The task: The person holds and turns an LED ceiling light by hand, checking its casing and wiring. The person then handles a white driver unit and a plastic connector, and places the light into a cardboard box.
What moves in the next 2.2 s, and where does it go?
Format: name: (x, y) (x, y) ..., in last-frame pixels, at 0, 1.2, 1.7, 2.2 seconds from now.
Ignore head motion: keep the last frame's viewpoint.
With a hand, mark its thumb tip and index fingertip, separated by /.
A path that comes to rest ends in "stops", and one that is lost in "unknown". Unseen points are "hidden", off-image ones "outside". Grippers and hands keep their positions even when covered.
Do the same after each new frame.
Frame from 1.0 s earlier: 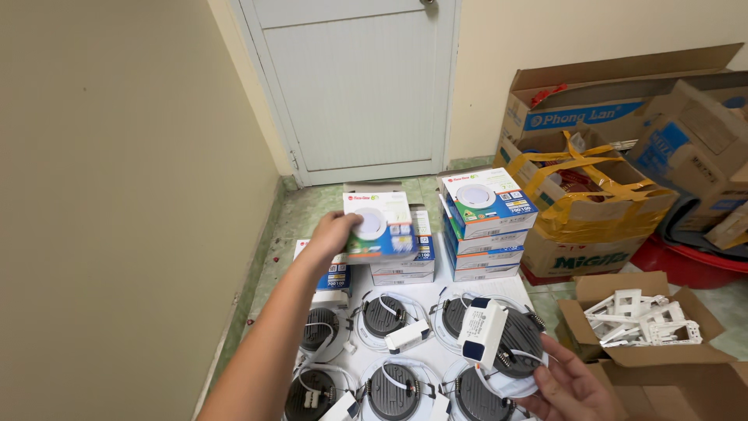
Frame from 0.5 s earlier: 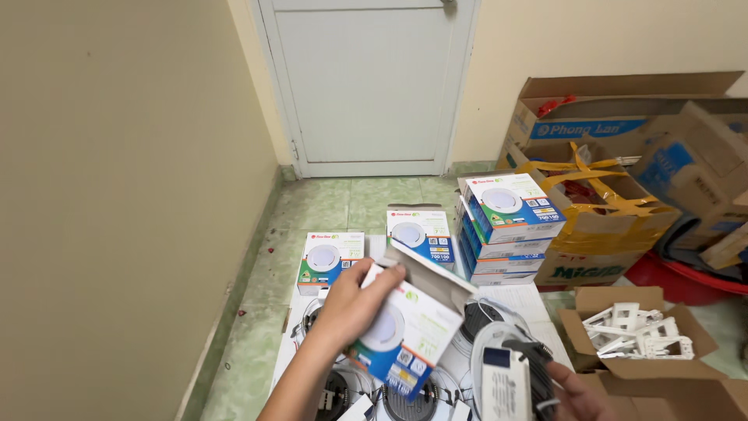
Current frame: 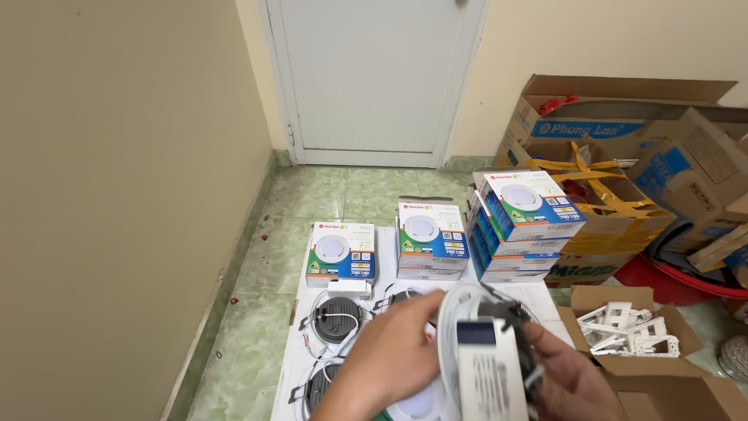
round LED ceiling light with driver: (489, 351) (517, 302) (497, 309) (489, 316)
white and blue LED light box: (421, 395) (465, 389) (469, 366) (469, 365)
left hand: (457, 325)/(454, 316) (463, 319)/(469, 287) (440, 313)/(451, 277) (448, 336)/(448, 272)
right hand: (527, 364)/(497, 328) (548, 347)/(563, 302) (535, 351)/(547, 311) (529, 344)/(527, 287)

